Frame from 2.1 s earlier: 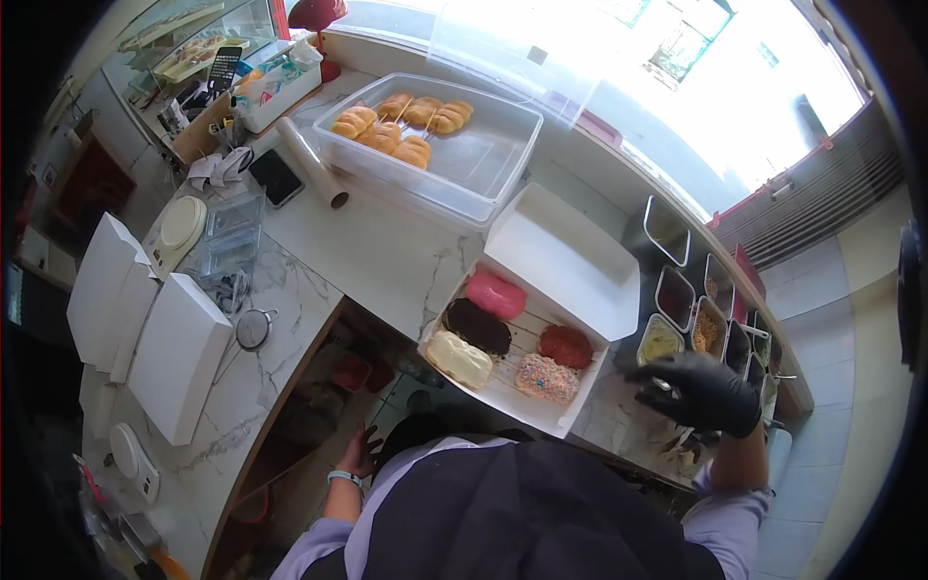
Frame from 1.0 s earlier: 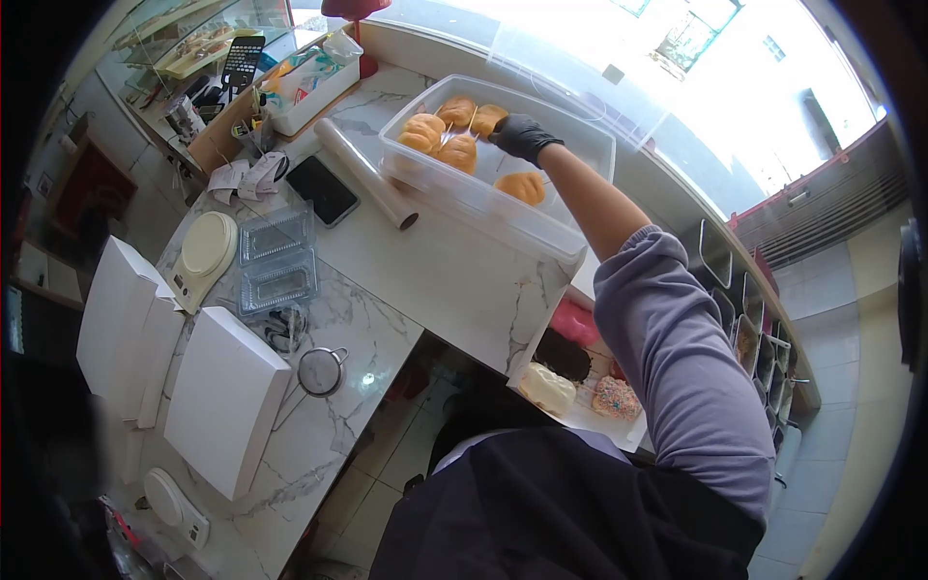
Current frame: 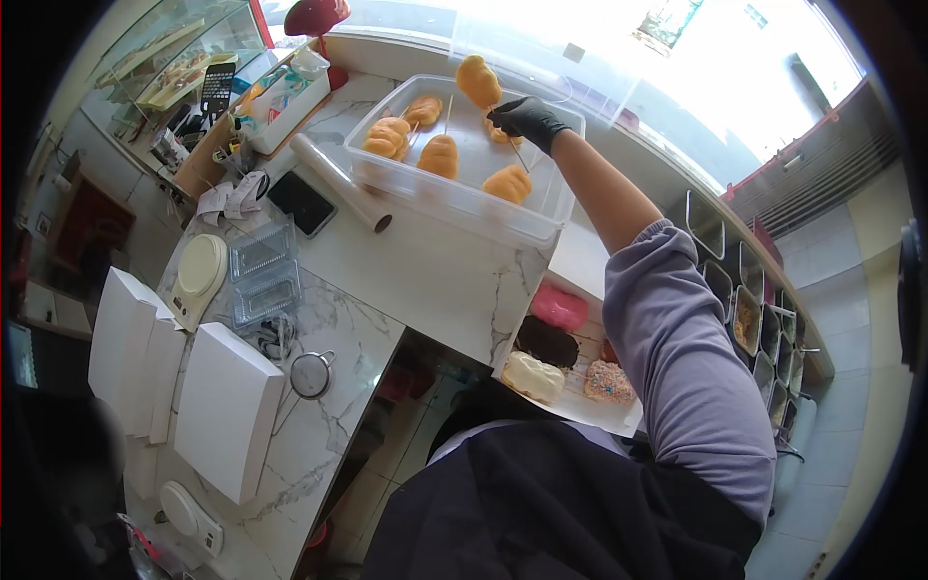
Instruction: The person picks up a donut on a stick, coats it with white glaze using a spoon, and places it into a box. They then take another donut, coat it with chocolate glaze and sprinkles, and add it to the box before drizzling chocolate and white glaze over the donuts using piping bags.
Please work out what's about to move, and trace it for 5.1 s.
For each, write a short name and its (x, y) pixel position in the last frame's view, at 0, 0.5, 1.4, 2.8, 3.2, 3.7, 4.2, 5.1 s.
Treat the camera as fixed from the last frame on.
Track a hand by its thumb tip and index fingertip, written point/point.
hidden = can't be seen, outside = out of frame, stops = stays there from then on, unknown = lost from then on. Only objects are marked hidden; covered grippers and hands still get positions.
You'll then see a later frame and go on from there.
donut on a stick (chocolate-sprinkle one): (499, 129) (499, 129) (499, 125) (724, 364) (756, 451) (769, 474) (765, 403) (806, 401)
plain golden donut on a stick: (478, 81) (500, 74) (470, 130) (470, 130) (470, 130) (470, 130) hidden hidden
left hand: (405, 459)/(406, 462) (408, 460)/(408, 463) (408, 468)/(408, 471) (662, 440)/(673, 411) (713, 495)/(713, 499) (709, 476)/(699, 481) (752, 431)/(745, 441) (796, 416)/(795, 421)
right hand: (492, 116)/(494, 122) (529, 115)/(520, 116) (494, 159)/(489, 154) (690, 404)/(690, 373) (751, 473)/(749, 448) (770, 482)/(769, 469) (795, 425)/(798, 417) (808, 453)/(808, 452)

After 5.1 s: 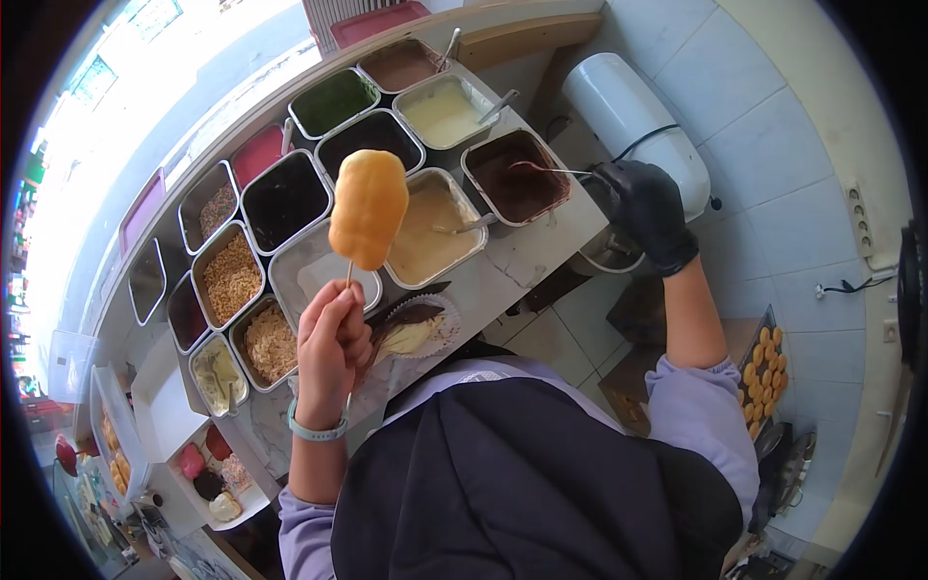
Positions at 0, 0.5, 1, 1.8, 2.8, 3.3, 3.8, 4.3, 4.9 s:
donut on a stick (chocolate-sprinkle one): (368, 207) (497, 166) (513, 163) (500, 154) (530, 160) (504, 153) (519, 156) (528, 150) (518, 149)
long metal spoon: (554, 170) (571, 170) (545, 179) (570, 192) (543, 176) (575, 189) (553, 186) (573, 187) (575, 179)
left hand: (345, 293)/(359, 300) (461, 211)/(463, 227) (473, 201)/(470, 219) (456, 191)/(449, 203) (491, 193)/(481, 202) (461, 189)/(459, 210) (474, 190)/(468, 204) (485, 176)/(473, 189) (476, 181)/(474, 202)
right hand: (603, 178)/(603, 174) (617, 214)/(614, 207) (615, 203)/(602, 210) (610, 210)/(614, 213) (614, 202)/(604, 204) (610, 207)/(611, 211) (623, 218)/(614, 214) (622, 226)/(611, 225) (621, 219)/(609, 218)

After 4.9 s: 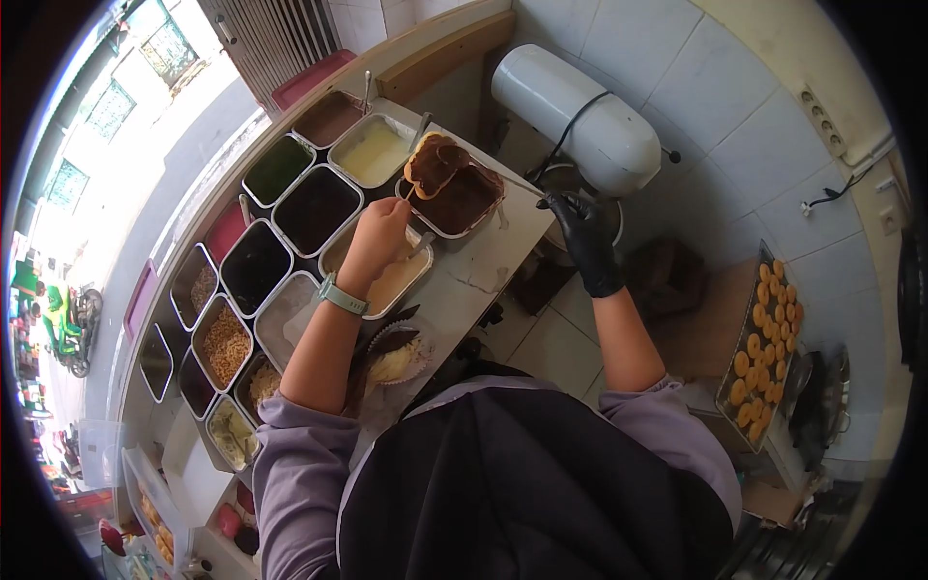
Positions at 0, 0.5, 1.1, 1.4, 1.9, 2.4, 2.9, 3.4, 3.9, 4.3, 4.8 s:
donut on a stick (chocolate-sprinkle one): (434, 165) (445, 171) (410, 166) (409, 170) (426, 168) (425, 169) (426, 171) (435, 175) (438, 175) (417, 164) (405, 167)
long metal spoon: (500, 175) (483, 161) (496, 178) (490, 183) (469, 192) (497, 161) (496, 156) (479, 169) (485, 152) (468, 196) (484, 162)
left hand: (403, 206)/(407, 226) (417, 213)/(412, 224) (379, 216)/(375, 233) (376, 217)/(369, 234) (388, 211)/(381, 226) (386, 213)/(377, 231) (385, 216)/(378, 232) (393, 220)/(392, 241) (401, 220)/(402, 239) (388, 217)/(383, 236) (372, 219)/(363, 238)
right hand: (550, 199)/(541, 202) (544, 181)/(535, 190) (540, 191)/(538, 196) (536, 194)/(536, 196) (533, 205)/(526, 212) (550, 189)/(539, 196) (553, 182)/(543, 184) (544, 191)/(531, 199) (546, 178)/(533, 177) (530, 217)/(520, 227) (546, 194)/(538, 201)

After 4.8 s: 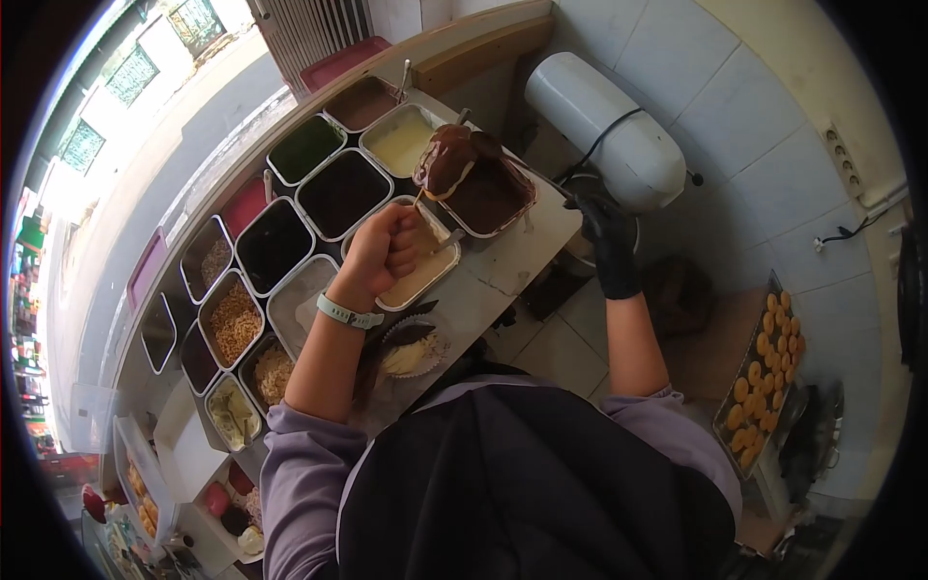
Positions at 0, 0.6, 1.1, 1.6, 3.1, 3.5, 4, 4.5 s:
donut on a stick (chocolate-sprinkle one): (445, 161) (279, 189) (265, 208) (315, 201) (300, 201) (328, 195) (330, 194) (317, 199)
left hand: (406, 210)/(396, 228) (256, 241)/(248, 263) (243, 257)/(235, 276) (295, 232)/(286, 246) (274, 233)/(267, 246) (306, 219)/(299, 231) (305, 220)/(298, 230) (288, 230)/(279, 244)
right hand: (580, 204)/(571, 210) (417, 151)/(406, 146) (357, 234)/(362, 219) (346, 185)/(352, 175) (361, 205)/(362, 200) (330, 190)/(342, 180) (348, 171)/(350, 165) (352, 166)/(351, 167)

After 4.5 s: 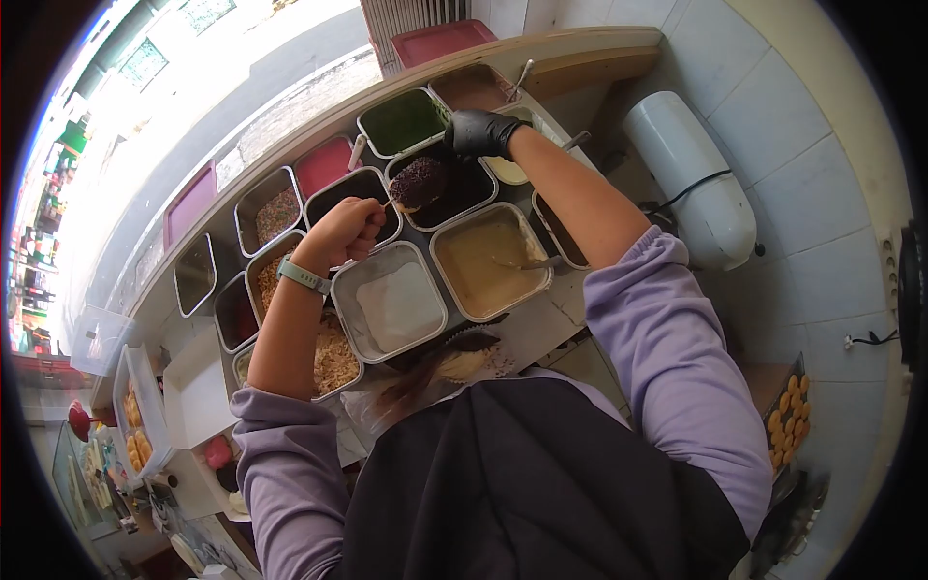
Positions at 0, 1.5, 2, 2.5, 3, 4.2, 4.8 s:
donut on a stick (chocolate-sprinkle one): (419, 184) (423, 188) (430, 187) (430, 178) (430, 174) (350, 473) (269, 541)
left hand: (379, 208)/(367, 221) (390, 181)/(374, 194) (392, 182)/(381, 190) (385, 188)/(373, 198) (389, 197)/(381, 213) (339, 514)/(352, 525) (266, 565)/(267, 560)
right hand: (456, 156)/(453, 155) (450, 163)/(453, 149) (439, 167)/(440, 160) (444, 154)/(447, 142) (455, 141)/(447, 135) (359, 449)/(344, 446) (277, 543)/(267, 527)

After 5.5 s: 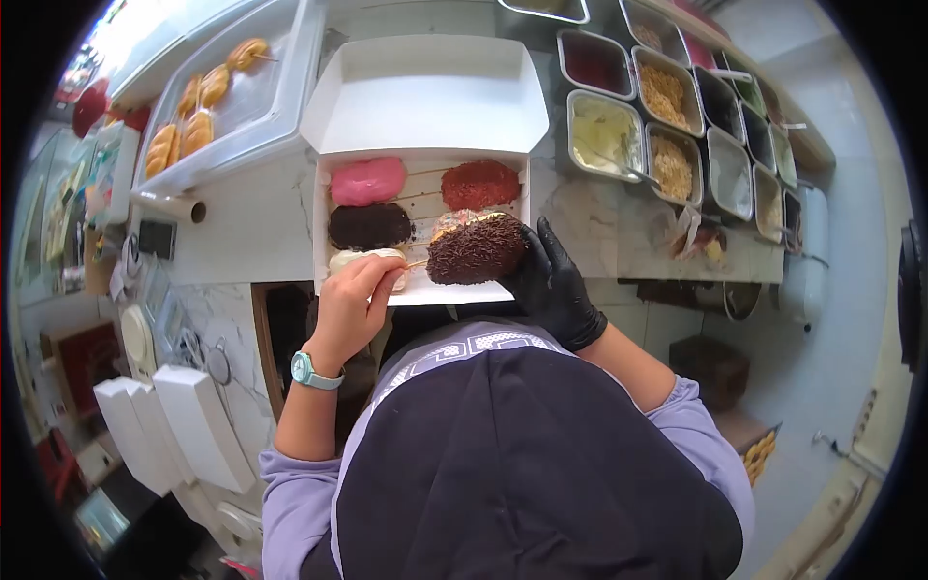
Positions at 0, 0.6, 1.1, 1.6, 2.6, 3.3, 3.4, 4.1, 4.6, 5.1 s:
donut on a stick (chocolate-sprinkle one): (476, 248) (466, 270) (470, 275) (460, 274) (439, 257) (525, 302) (538, 311) (536, 302) (559, 323) (579, 319)
white cardboard donut box: (425, 181) (425, 181) (425, 181) (425, 181) (425, 181) (425, 181) (425, 181) (415, 181) (417, 170) (414, 164)
left hand: (399, 273)/(399, 266) (390, 272)/(393, 268) (394, 282)/(399, 277) (383, 278)/(392, 273) (356, 268)/(363, 267) (393, 276)/(394, 268) (365, 240)/(357, 237) (325, 122)/(338, 124) (328, 131)/(332, 121) (328, 149)/(329, 133)
right hand: (545, 218)/(495, 214) (534, 260)/(504, 248) (519, 253)/(499, 248) (519, 243)/(496, 244) (509, 264)/(477, 236) (552, 330)/(543, 293) (563, 339)/(556, 302) (565, 328)/(555, 294) (583, 349)/(575, 312) (602, 349)/(595, 310)

